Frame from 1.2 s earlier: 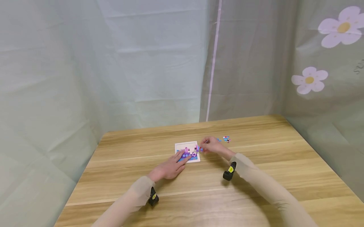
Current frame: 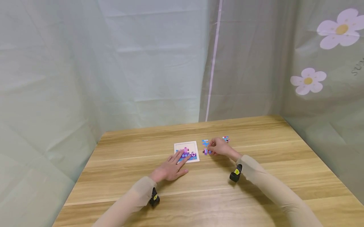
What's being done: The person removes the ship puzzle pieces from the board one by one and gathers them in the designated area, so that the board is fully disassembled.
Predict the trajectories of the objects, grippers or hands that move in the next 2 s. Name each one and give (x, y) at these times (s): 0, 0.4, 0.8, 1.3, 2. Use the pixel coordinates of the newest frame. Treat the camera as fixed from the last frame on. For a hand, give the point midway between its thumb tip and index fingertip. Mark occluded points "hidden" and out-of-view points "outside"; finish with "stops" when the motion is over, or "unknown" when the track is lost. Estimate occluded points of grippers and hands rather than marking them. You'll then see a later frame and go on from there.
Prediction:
right hand: (202, 149) (202, 151) (202, 152) (200, 149) (191, 148)

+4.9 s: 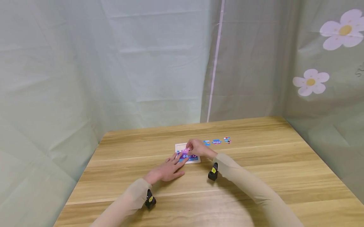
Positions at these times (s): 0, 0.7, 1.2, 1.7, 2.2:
pink ship cabin puzzle piece: (187, 151) (187, 151) (190, 149) (193, 149) (197, 148)
right hand: (181, 152) (182, 147) (185, 145) (188, 146) (192, 145)

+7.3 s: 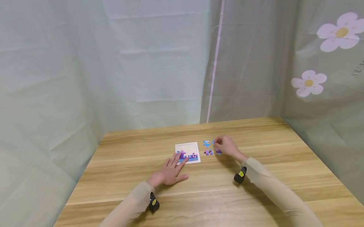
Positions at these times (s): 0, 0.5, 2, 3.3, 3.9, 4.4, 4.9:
right hand: (208, 145) (202, 146) (188, 151) (181, 153) (177, 153) (177, 152) (177, 150)

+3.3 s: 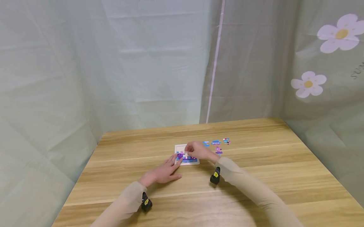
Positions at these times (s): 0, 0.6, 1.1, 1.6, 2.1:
purple ship bow puzzle piece: (180, 154) (180, 155) (180, 155) (180, 154) (187, 150)

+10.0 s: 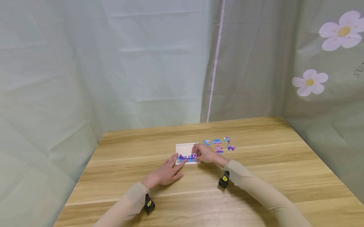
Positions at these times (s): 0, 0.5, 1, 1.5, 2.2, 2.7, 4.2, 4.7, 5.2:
lifebuoy corner puzzle piece: (195, 158) (195, 157) (201, 160) (206, 162) (210, 164) (211, 165) stops
right hand: (188, 158) (189, 154) (195, 156) (200, 159) (203, 160) (204, 164) (189, 158) (183, 159) (182, 161)

